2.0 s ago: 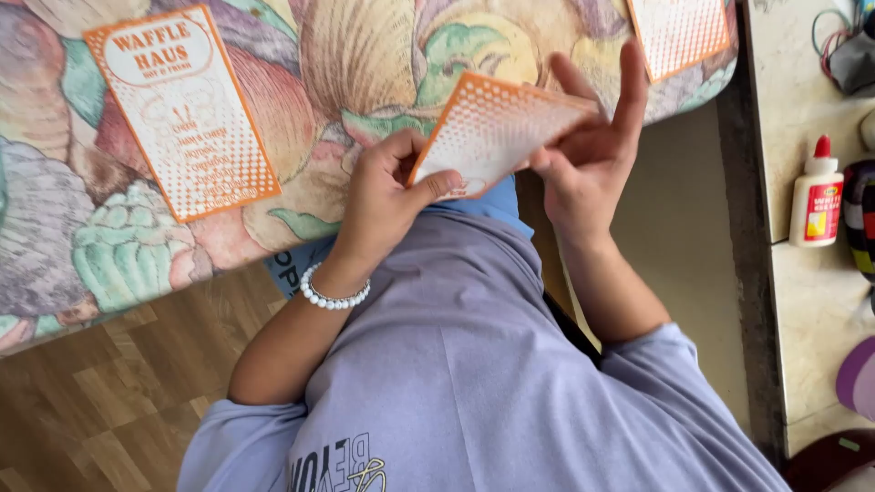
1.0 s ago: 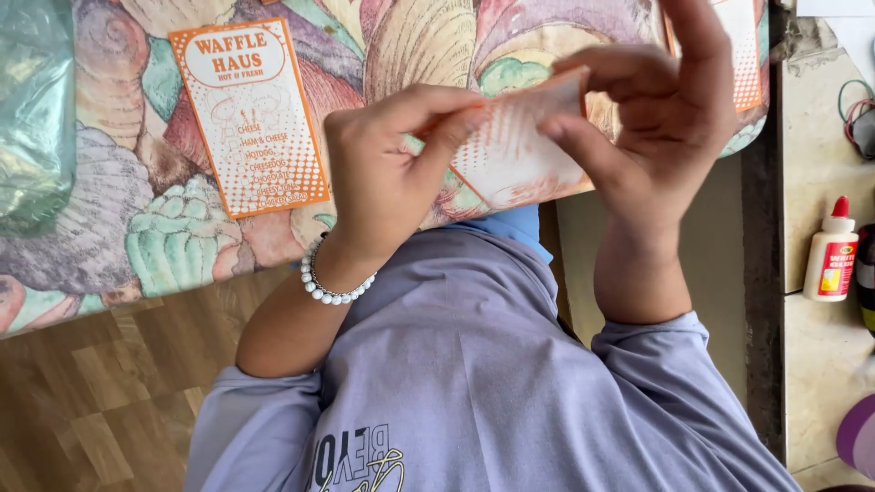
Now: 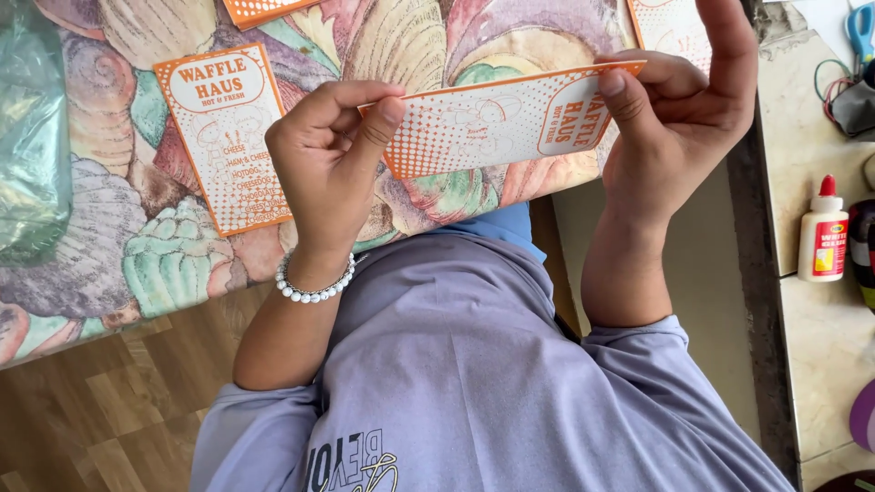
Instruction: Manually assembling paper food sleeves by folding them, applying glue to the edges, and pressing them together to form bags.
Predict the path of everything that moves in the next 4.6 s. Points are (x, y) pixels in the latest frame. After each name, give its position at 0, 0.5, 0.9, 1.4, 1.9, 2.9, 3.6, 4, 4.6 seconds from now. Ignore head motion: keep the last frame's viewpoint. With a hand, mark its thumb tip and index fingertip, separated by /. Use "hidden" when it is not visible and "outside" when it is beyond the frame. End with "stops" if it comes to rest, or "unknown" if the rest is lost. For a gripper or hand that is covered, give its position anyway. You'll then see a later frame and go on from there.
orange and white Waffle Haus paper sleeve: (499, 120) (497, 118) (455, 133) (473, 125) (571, 164) (677, 42) stops
orange and white Waffle Haus paper sleeve: (226, 137) (226, 137) (226, 137) (226, 137) (226, 137) (274, 136) (371, 148) (469, 95) (491, 73)
white glue bottle with red tip: (822, 238) (822, 238) (822, 238) (822, 238) (822, 238) (822, 238) (822, 238) (822, 238) (834, 223)
left hand: (396, 96)/(395, 99) (392, 81)/(381, 61) (446, 161)/(431, 99) (450, 162)/(429, 101) (511, 243)/(494, 197) (303, 200)/(303, 197) (291, 229)/(290, 228) (451, 162)/(482, 119) (428, 145)/(451, 111)
right hand: (603, 68)/(714, 2) (586, 48)/(587, 39) (436, 138)/(431, 89) (559, 85)/(557, 53) (600, 180)/(680, 131) (541, 148)/(562, 97) (428, 199)/(406, 160) (549, 125)/(516, 83) (800, 209)/(869, 201)

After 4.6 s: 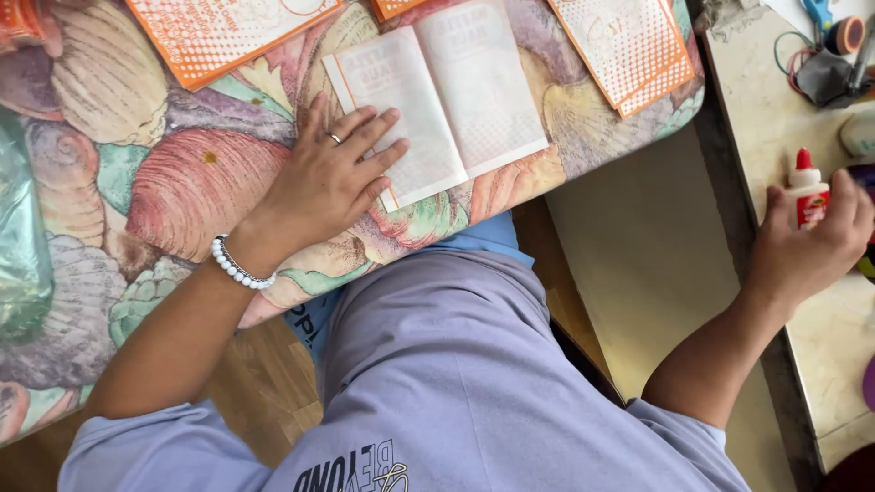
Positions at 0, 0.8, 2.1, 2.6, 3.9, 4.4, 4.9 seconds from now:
orange and white Waffle Haus paper sleeve: (437, 102) (428, 108) (427, 113) (434, 121) (439, 127) (390, 151) (356, 154)
white glue bottle with red tip: (807, 201) outside (469, 188) (494, 171) (510, 151) (586, 153) (474, 210)
left hand: (388, 179)/(405, 143) (394, 188)/(406, 150) (402, 199)/(406, 136) (404, 197)/(407, 136) (403, 197)/(406, 136) (380, 215)/(386, 171) (364, 237)/(373, 210)
right hand: (775, 188)/(839, 175) outside (467, 188)/(524, 189) (497, 160)/(530, 170) (520, 141)/(536, 153) (596, 138)/(601, 129) (467, 198)/(484, 172)

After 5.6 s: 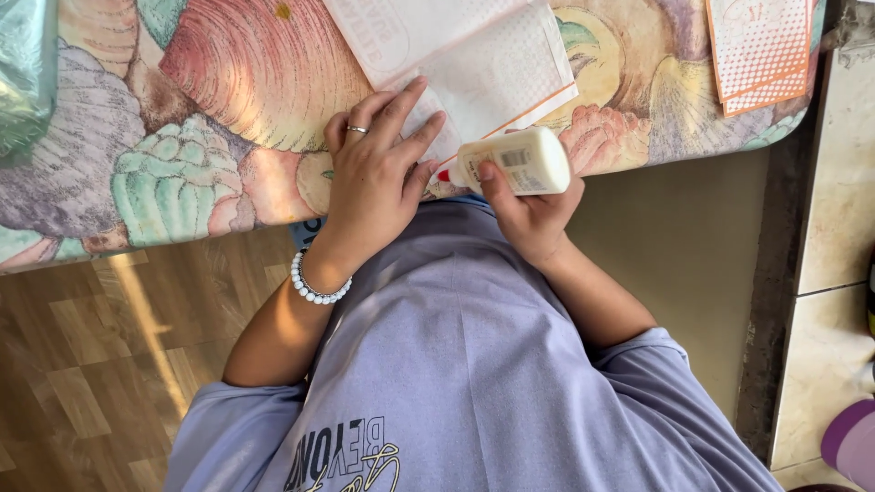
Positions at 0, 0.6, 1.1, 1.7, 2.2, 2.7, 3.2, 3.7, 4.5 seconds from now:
orange and white Waffle Haus paper sleeve: (454, 55) (456, 54) (456, 56) (454, 61) (454, 56) (441, 57) (433, 54) (467, 120) (504, 137)
white glue bottle with red tip: (513, 164) (507, 162) (572, 123) (620, 106) (685, 83) outside (842, 254) (853, 259) outside
left hand: (430, 161)/(444, 118) (428, 162)/(445, 119) (426, 164)/(444, 120) (427, 164)/(444, 119) (428, 163)/(443, 120) (396, 71)/(348, 1) (393, 51)/outside (356, 103)/(367, 37) (465, 186)/(431, 116)
right hand: (486, 165)/(515, 152) (485, 164)/(499, 167) (556, 118)/(570, 118) (606, 95)/(614, 110) (661, 68)/(676, 78) outside outside/(865, 286) unknown

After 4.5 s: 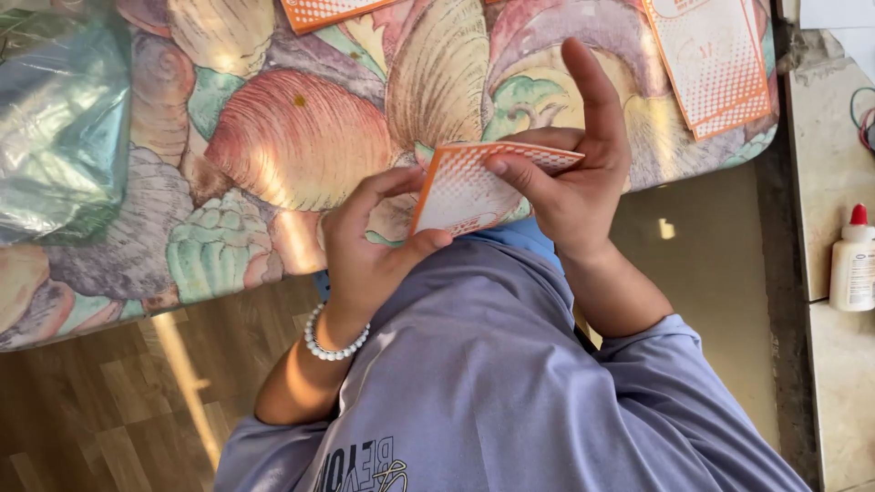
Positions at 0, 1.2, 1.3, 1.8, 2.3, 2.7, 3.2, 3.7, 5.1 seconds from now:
orange and white Waffle Haus paper sleeve: (481, 182) (506, 139) (504, 136) (494, 151) (507, 149) (506, 148) (511, 145) (505, 141) (680, 93)
left hand: (452, 226)/(419, 170) (426, 144)/(428, 142) (410, 146)/(412, 144) (417, 124)/(414, 110) (411, 132)/(422, 130) (410, 130)/(420, 130) (414, 147)/(421, 135) (425, 136)/(423, 95) (580, 166)/(571, 134)
right hand: (490, 155)/(577, 56) (556, 178)/(624, 15) (556, 153)/(614, 28) (568, 103)/(649, 26) (594, 96)/(672, 35) (596, 91)/(669, 36) (614, 98)/(706, 47) (569, 70)/(582, 44) (712, 127)/(769, 62)

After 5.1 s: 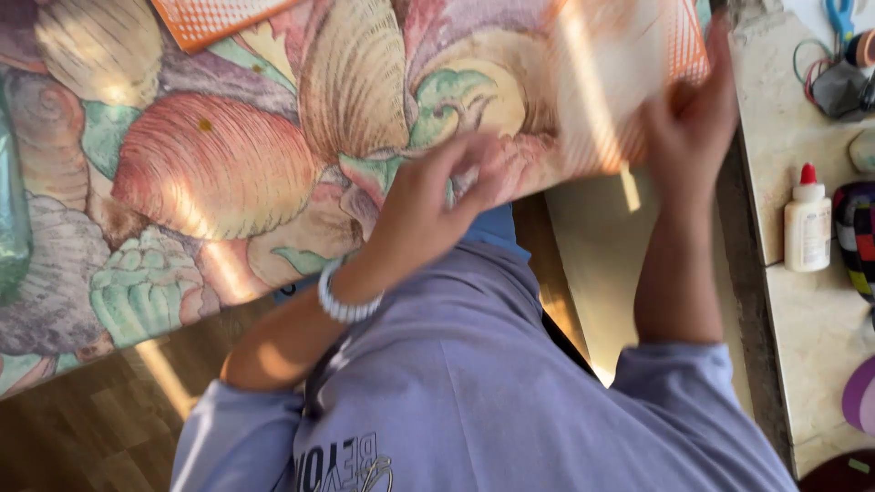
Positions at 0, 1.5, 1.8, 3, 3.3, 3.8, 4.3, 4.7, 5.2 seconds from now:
small stack of orange and white paper sleeves: (684, 48) outside outside outside stops
orange and white Waffle Haus paper sleeve: hidden outside outside outside outside outside outside (233, 161) (325, 162)
left hand: (503, 178)/(497, 142) (550, 30)/(552, 12) outside (208, 60)/outside (207, 61)/outside (207, 66)/outside (205, 61)/outside (178, 88)/(276, 108) (269, 166)/(250, 139)
right hand: (648, 113)/(695, 41) (596, 35)/outside (561, 13)/(563, 20) (219, 27)/(225, 14) outside outside outside (362, 188)/(358, 194) (332, 148)/(351, 134)

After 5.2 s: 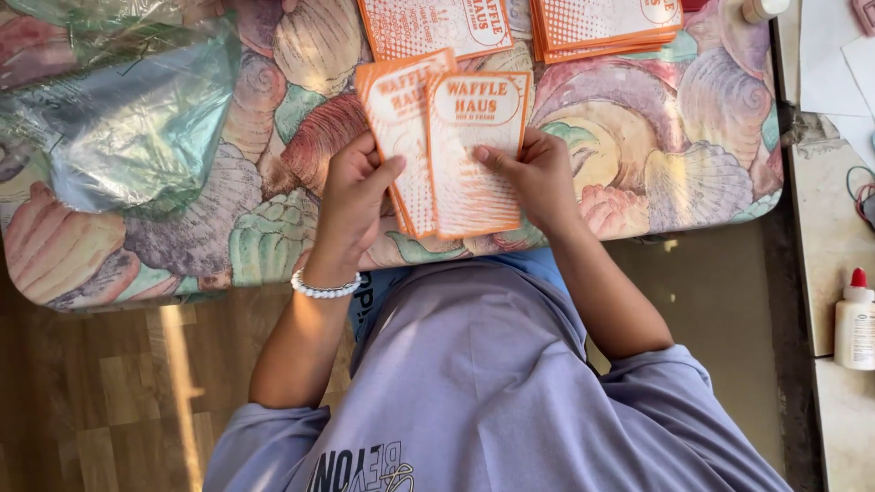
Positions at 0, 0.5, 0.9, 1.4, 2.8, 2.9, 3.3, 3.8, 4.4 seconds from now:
orange and white Waffle Haus paper sleeve: (383, 137) (331, 139) (344, 148) (329, 150) (321, 157) stops
orange and white Waffle Haus paper sleeve: (413, 137) (393, 149) (421, 140) stops
orange and white Waffle Haus paper sleeve: hidden (462, 144) (476, 138) (493, 137) (513, 137) stops
orange and white Waffle Haus paper sleeve: (479, 153) (521, 142) (535, 133) (550, 134) (613, 110) stops
orange and white Waffle Haus paper sleeve: (435, 21) (435, 21) (435, 21) (435, 21) (419, 18) (415, 23) (650, 26) (694, 137) (739, 120)
left hand: (417, 152)/(406, 129) (381, 155)/(320, 105) (410, 190)/(397, 137) (394, 190)/(380, 134) (463, 210)/(473, 168) (452, 203)/(460, 160) (457, 183)/(462, 144) (628, 135)/(635, 159) (606, 192)/(633, 143)
right hand: (468, 150)/(482, 144) (513, 144)/(524, 136) (533, 135)/(539, 126) (549, 133)/(554, 131) (419, 54)/(438, 61) (419, 52)/(432, 52) (683, 48)/(698, 53) (684, 194)/(672, 195) (726, 166)/(736, 152)

